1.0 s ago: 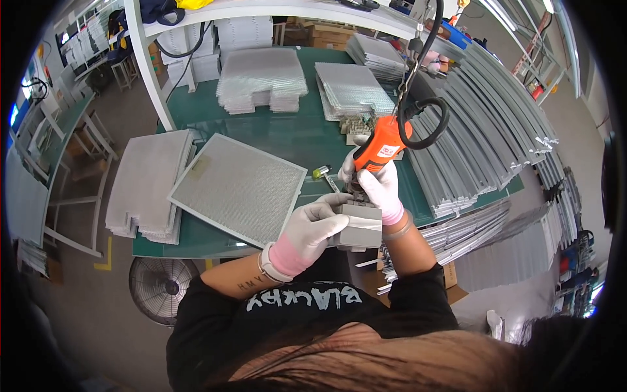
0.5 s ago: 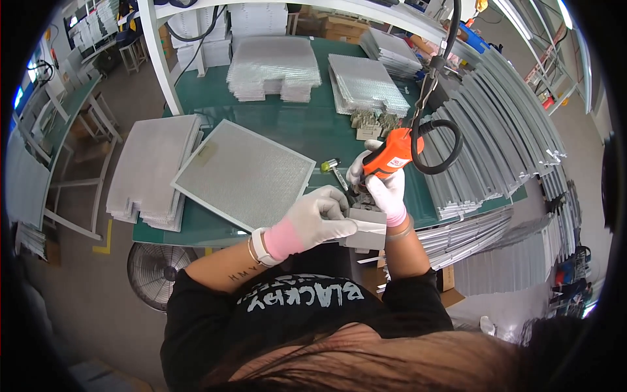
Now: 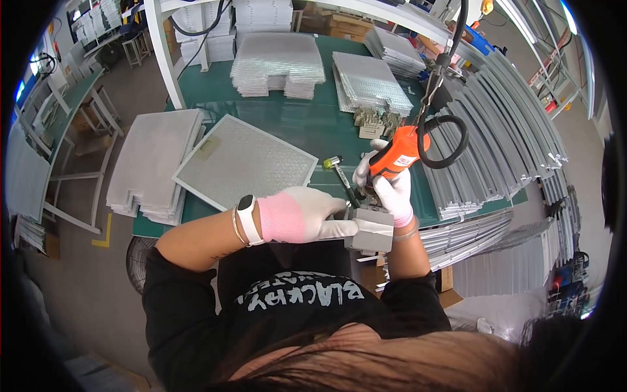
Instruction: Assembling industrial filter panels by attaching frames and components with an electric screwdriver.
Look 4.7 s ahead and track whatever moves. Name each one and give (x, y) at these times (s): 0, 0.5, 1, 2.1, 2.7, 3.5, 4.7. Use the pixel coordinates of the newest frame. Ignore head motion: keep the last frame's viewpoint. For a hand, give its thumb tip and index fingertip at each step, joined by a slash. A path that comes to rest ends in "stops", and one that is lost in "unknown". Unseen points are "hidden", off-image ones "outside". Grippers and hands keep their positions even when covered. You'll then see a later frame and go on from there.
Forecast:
orange and black electric screwdriver with gray screw feeder: (378, 183) (388, 179) (379, 169) (462, 60) (503, 72) (436, 44) (372, 25)
square aluminum-framed mesh filter panel: (246, 169) (246, 169) (246, 169) (245, 167) (247, 164) (228, 148) (253, 130)
left hand: (353, 231)/(330, 215) (361, 215)/(364, 190) (353, 238)/(372, 205) (272, 240)/(291, 235) (273, 240)/(290, 228) (316, 186)/(337, 174) (345, 142)/(339, 133)
right hand: (373, 177)/(372, 140) (380, 173)/(381, 137) (368, 166)/(374, 135) (517, 54)/(511, 20) (499, 10)/outside (467, 13)/outside outside

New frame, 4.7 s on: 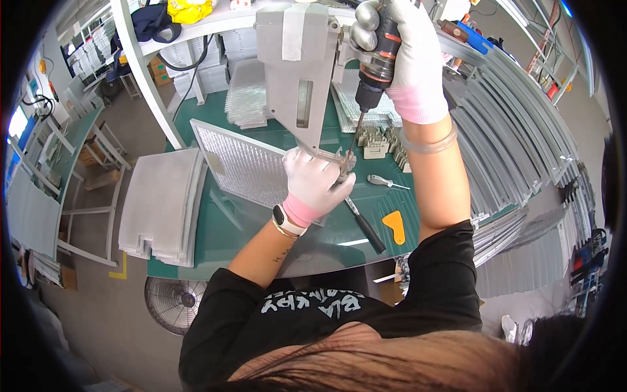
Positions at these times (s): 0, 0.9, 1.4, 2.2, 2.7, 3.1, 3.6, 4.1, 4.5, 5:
orange and black electric screwdriver with gray screw feeder: (358, 54) (339, 86) (368, 63) (364, 122) (370, 157) (379, 166) (402, 155) (409, 163) (394, 198) (357, 220)
square aluminum-framed mesh filter panel: (253, 171) (236, 175) (251, 178) (295, 267) (313, 277) (313, 277) (313, 274) (324, 295) (329, 300) (333, 300)
left hand: (347, 176)/(340, 168) (349, 182)/(345, 176) (339, 188)/(336, 179) (287, 233)/(280, 218) (311, 245)/(310, 217) (304, 224)/(314, 199) (314, 216)/(318, 201) (318, 277)/(308, 275) (324, 290)/(322, 280) (329, 291)/(330, 279)
right hand: outside/(371, 14) (366, 54)/(318, 40) (421, 16)/(391, 15) (422, 60)/(370, 31) (420, 118)/(383, 81) (419, 136)/(399, 106) (464, 121)/(426, 88) (475, 124)/(430, 86) (463, 165)/(409, 119) (404, 216)/(361, 162)

